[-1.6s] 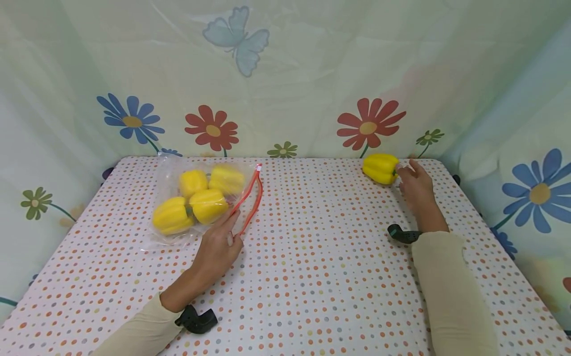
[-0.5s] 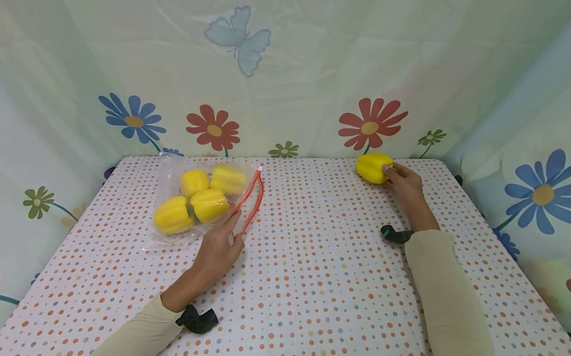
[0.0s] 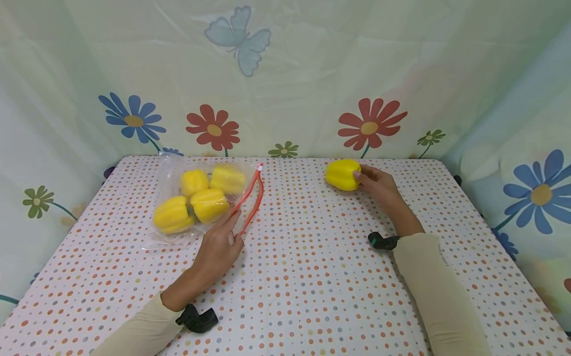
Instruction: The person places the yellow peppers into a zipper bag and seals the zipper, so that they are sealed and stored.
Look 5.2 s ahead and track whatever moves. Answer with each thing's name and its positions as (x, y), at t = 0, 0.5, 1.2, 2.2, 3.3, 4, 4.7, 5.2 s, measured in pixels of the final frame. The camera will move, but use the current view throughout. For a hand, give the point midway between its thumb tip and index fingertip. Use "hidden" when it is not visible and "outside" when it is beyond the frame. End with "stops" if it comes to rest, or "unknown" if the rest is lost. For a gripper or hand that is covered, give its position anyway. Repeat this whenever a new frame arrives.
yellow bell pepper: (343, 175) (318, 181) (283, 190) (258, 194) (245, 193) (243, 198) (241, 198) (239, 197)
right hand: (370, 168) (344, 173) (307, 182) (279, 187) (268, 186) (270, 192) (272, 199) (270, 198)

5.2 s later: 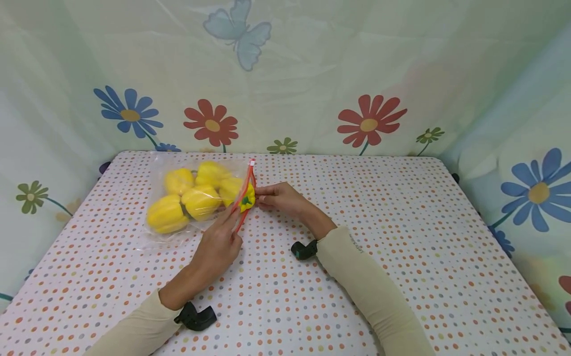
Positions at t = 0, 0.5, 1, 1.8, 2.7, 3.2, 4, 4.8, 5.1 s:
clear zipper bag with red seal: (197, 197) (193, 202) (194, 201) (194, 202) (199, 202) (202, 200) (207, 201) (211, 205) (211, 205)
left hand: (250, 220) (249, 220) (252, 220) (257, 214) (239, 150) (242, 154) (248, 154) (258, 155) (261, 155)
right hand: (269, 195) (263, 195) (262, 191) (266, 190) (257, 170) (261, 170) (263, 169) (268, 177) (268, 168)

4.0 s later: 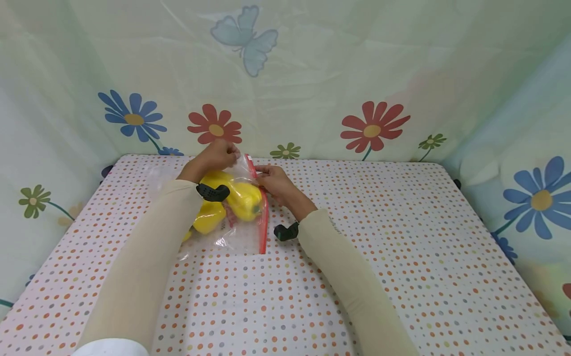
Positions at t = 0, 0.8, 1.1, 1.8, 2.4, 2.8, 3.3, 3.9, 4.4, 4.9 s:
left hand: (251, 158) (262, 159) (265, 160) (268, 161) (269, 159) (265, 153) stops
right hand: (266, 174) (271, 182) (272, 173) (273, 159) (273, 169) (274, 182) (276, 192) (281, 208) stops

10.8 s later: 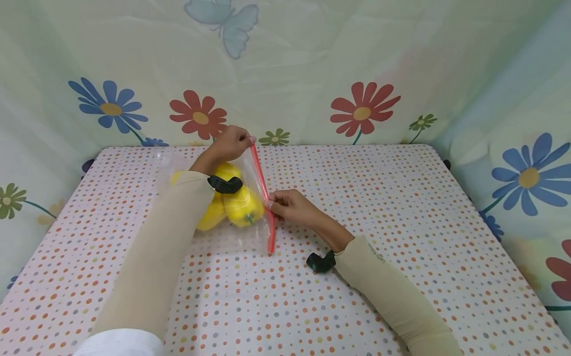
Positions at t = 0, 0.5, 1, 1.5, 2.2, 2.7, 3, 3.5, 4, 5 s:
left hand: (263, 145) (269, 142) (279, 194) (281, 246) (277, 255) (284, 221) (288, 197) (278, 148) (273, 149) (273, 148)
right hand: (280, 208) (281, 208) (287, 208) (285, 207) (286, 202) (289, 203) (288, 203) (288, 204) (288, 205) (288, 222)

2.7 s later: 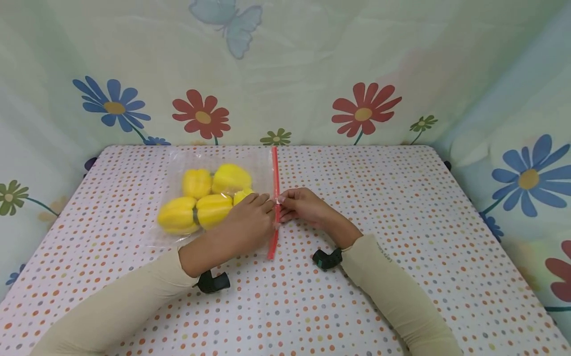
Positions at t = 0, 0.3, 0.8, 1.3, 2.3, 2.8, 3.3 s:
left hand: (285, 220) (289, 196) (280, 148) (275, 149) (274, 148) (268, 140) (276, 147)
right hand: (290, 202) (289, 202) (290, 203) (290, 204) (289, 221) (291, 241) (300, 251)

